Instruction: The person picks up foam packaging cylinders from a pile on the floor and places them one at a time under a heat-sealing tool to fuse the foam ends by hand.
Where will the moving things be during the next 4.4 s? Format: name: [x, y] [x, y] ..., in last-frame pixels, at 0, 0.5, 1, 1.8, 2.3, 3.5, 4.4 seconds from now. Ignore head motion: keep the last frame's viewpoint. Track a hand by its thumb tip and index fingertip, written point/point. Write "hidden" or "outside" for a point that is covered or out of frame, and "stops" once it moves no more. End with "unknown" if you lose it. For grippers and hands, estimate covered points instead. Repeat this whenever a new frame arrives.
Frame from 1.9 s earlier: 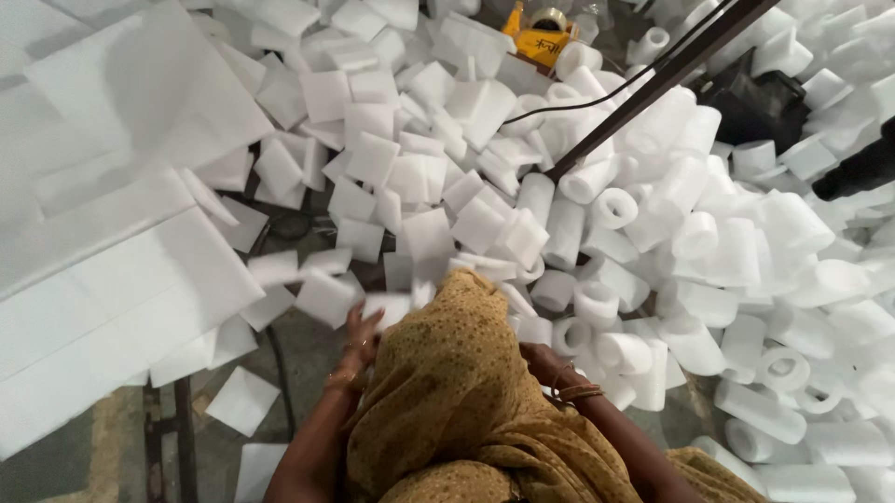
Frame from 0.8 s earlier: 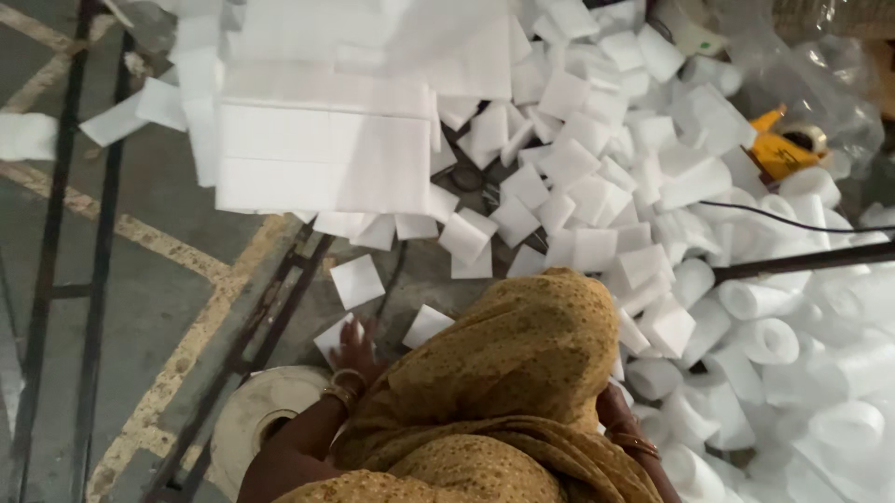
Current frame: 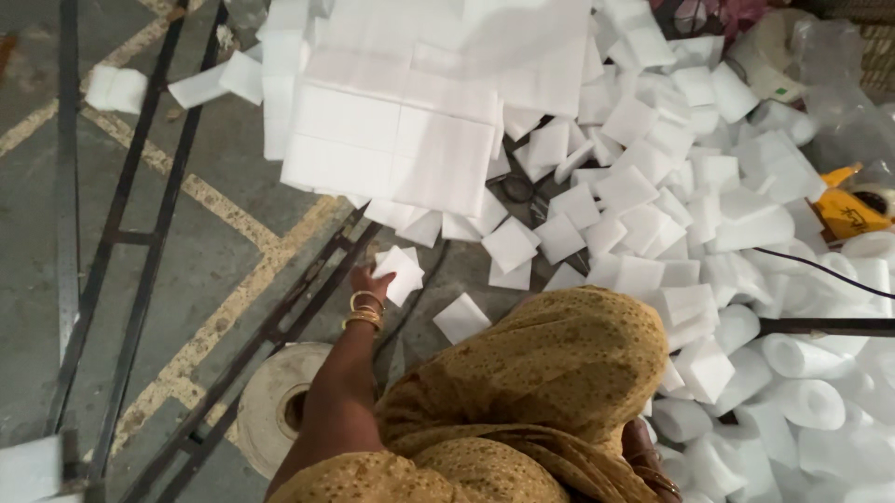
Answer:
white foam tube: hidden hidden hidden outside outside [685, 481] [723, 445]
white foam square: hidden hidden hidden hidden hidden [584, 301] [685, 399]
white foam square: [401, 267] [374, 267] hidden hidden hidden hidden hidden
white foam square: [461, 319] [461, 319] [523, 260] hidden hidden hidden hidden
left hand: [399, 270]/[372, 266] [396, 280]/[350, 259] [481, 282]/[479, 292] [457, 233]/[447, 223] [464, 206]/[446, 193] [588, 306]/[586, 295] [726, 410]/[717, 413]
right hand: [595, 403]/[584, 401] [593, 415]/[580, 414] [581, 417]/[575, 417] [636, 457]/[636, 459] outside [674, 498]/outside [777, 482]/[813, 455]

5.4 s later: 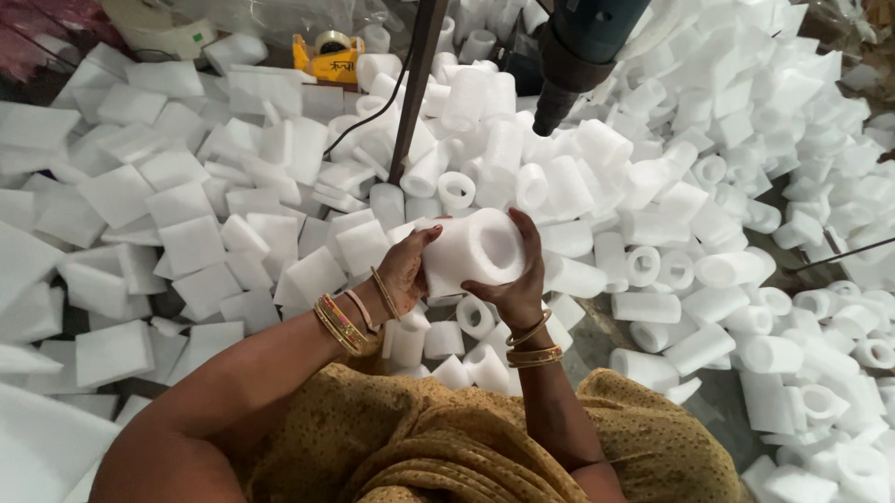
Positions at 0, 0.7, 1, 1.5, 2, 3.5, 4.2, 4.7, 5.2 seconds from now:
white foam tube: [477, 250] [489, 245] [512, 248] [518, 201] [525, 168] [518, 249] [521, 262] [519, 259] [510, 243]
white foam square: [435, 265] [456, 272] [476, 269] [490, 232] [489, 203] [481, 233] [484, 256] [480, 251] [476, 235]
left hand: [436, 227]/[453, 224] [451, 226]/[476, 233] [474, 221]/[496, 230] [454, 175]/[500, 192] [446, 150]/[497, 169] [478, 230]/[493, 192] [487, 236]/[492, 199] [481, 212]/[480, 184] [472, 185]/[461, 168]
right hand: [460, 286]/[515, 212] [476, 282]/[513, 203] [500, 290]/[539, 208] [508, 223]/[530, 166] [511, 195]/[540, 141] [502, 297]/[548, 215] [528, 276]/[538, 231] [525, 269]/[533, 226] [513, 256]/[530, 208]

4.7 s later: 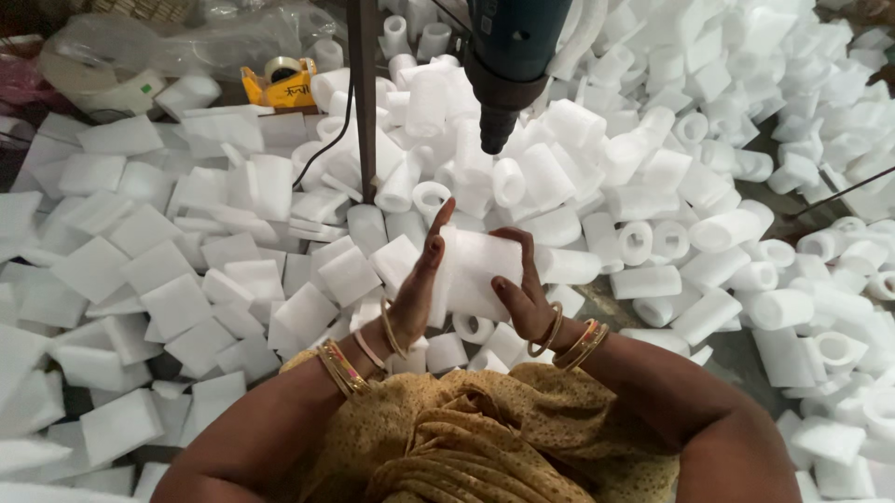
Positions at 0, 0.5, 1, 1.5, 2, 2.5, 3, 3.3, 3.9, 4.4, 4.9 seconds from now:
white foam tube: [484, 274] [476, 255] [499, 180] [496, 236] [474, 274] [455, 299] [449, 306] [442, 273] [452, 272] [481, 207] [455, 282]
white foam square: [442, 272] [439, 252] [466, 176] [455, 222] [433, 266] [415, 290] [403, 295] [395, 279] [409, 268] [446, 200] [418, 270]
left hand: [431, 235]/[433, 199] [422, 205]/[414, 183] [457, 134]/[429, 119] [463, 236]/[440, 173] [442, 313]/[423, 209] [378, 264]/[438, 226] [428, 265]/[457, 249] [416, 250]/[433, 229] [419, 265]/[415, 188] [426, 208]/[404, 160] [403, 210]/[438, 192]
right hand: [492, 282]/[497, 233] [481, 267]/[492, 213] [514, 174]/[517, 146] [498, 262]/[527, 196] [476, 314]/[506, 238] [450, 357]/[449, 354] [440, 356]/[427, 375] [450, 330]/[465, 223] [489, 303]/[474, 233] [515, 205]/[507, 179] [486, 265]/[474, 240]

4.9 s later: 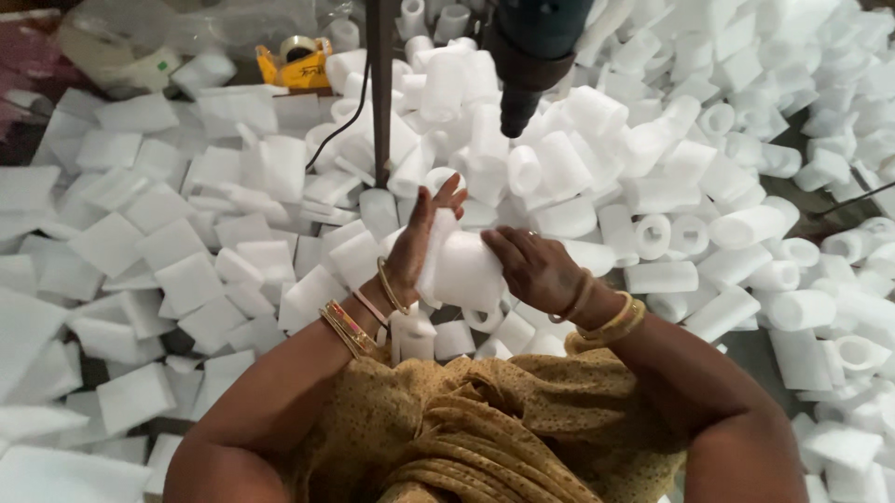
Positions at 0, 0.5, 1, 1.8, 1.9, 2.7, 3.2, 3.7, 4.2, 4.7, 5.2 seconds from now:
white foam tube: [470, 270] [470, 295] hidden hidden hidden hidden hidden hidden hidden hidden hidden
white foam square: [434, 257] [439, 278] hidden hidden hidden hidden hidden hidden hidden hidden hidden
white foam tube: [474, 265] [474, 265] [474, 265] [474, 265] [474, 265] [474, 265] [474, 265] [474, 265] [474, 265] [428, 263] [404, 281]
left hand: [421, 196]/[456, 180] [446, 237]/[468, 212] [408, 227]/[400, 216] [390, 283]/[389, 257] [377, 265]/[368, 243] [411, 295]/[394, 277] [395, 271]/[390, 251] [366, 279]/[365, 273] [371, 289]/[368, 275] [395, 296]/[389, 274] [401, 297]/[401, 284]
right hand: [501, 255]/[491, 228] [499, 284]/[489, 253] [705, 96]/[710, 88] [581, 235]/[589, 240] [550, 253]/[562, 257] [515, 310]/[526, 264] [512, 313]/[527, 272] [490, 279]/[483, 243] [477, 278]/[483, 261] [436, 261]/[455, 237] [416, 284]/[417, 245]

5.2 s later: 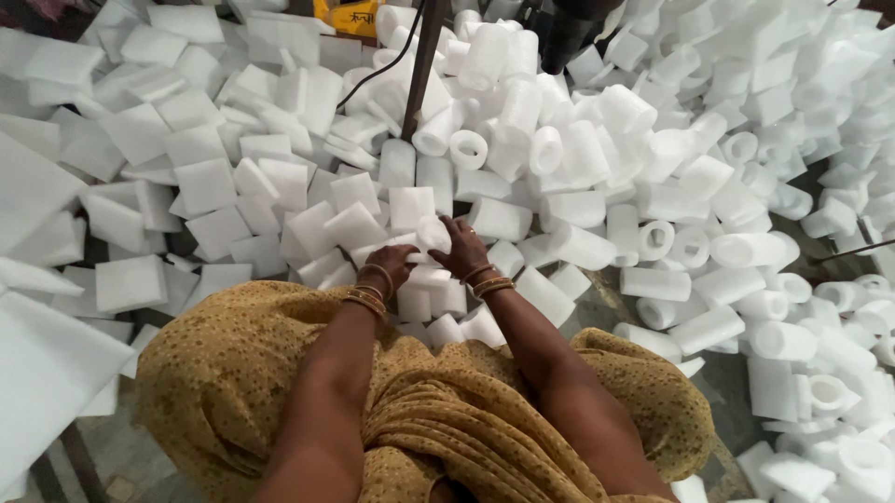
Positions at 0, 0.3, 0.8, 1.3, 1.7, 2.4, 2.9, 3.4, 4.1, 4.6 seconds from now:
white foam tube: [434, 235] [433, 237] [458, 180] [478, 213] [497, 222] [527, 191] [508, 201] [515, 193] [544, 125] [546, 109]
white foam square: [355, 228] [380, 217] [381, 181] [424, 236] [452, 231] [469, 218] [465, 220] [476, 212] [516, 153] [511, 142]
left hand: [415, 262]/[417, 251] [379, 220]/[369, 209] [373, 187]/[366, 156] [389, 185]/[437, 161] [411, 173]/[473, 166] [426, 168]/[486, 162] [433, 165]/[493, 167] [443, 166]/[499, 167] [477, 115]/[529, 122] [472, 104]/[521, 110]
right hand: [431, 254]/[441, 216] [429, 256]/[444, 220] [455, 203]/[492, 139] [466, 268]/[502, 170] [492, 289]/[515, 163] [493, 222]/[555, 156] [476, 246]/[542, 162] [489, 220]/[542, 164] [522, 147]/[567, 95] [528, 132]/[573, 80]

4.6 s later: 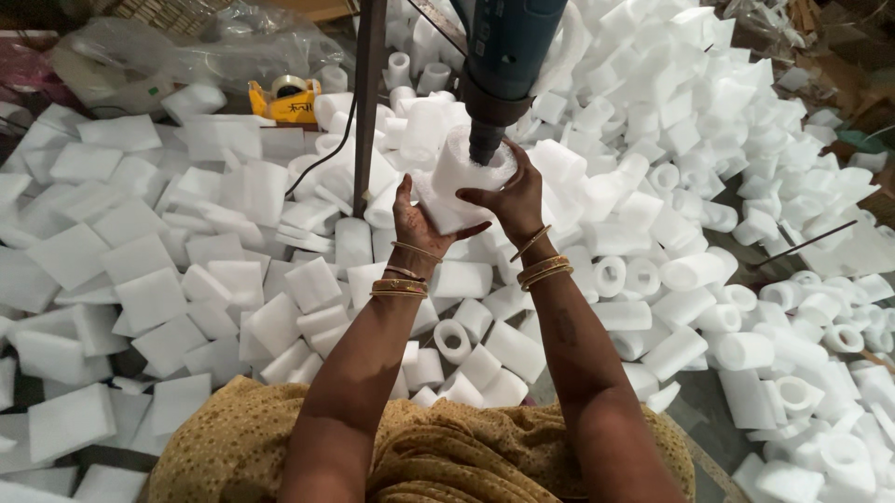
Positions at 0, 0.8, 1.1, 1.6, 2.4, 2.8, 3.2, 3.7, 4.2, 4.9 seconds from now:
white foam tube: [473, 170] [470, 216] [493, 272] [520, 310] [502, 323] [507, 305] [523, 306] [507, 303] [503, 296] [480, 280]
white foam square: [446, 204] [432, 235] [451, 261] [480, 295] [460, 323] [473, 286] [487, 290] [472, 295] [467, 287] [442, 273]
left hand: [404, 173]/[452, 170] [386, 203]/[434, 182] [429, 262]/[453, 200] [480, 320]/[483, 228] [459, 275]/[481, 229] [474, 301]/[485, 232] [497, 325]/[485, 226] [476, 274]/[488, 227] [473, 277]/[466, 215] [434, 242]/[423, 204]
right hand: [460, 193]/[492, 139] [460, 256]/[493, 181] [502, 294]/[519, 229] [533, 328]/[537, 266] [514, 351]/[524, 296] [519, 356]/[522, 303] [551, 313]/[540, 252] [510, 351]/[511, 308] [507, 333]/[507, 284] [501, 316]/[500, 236]

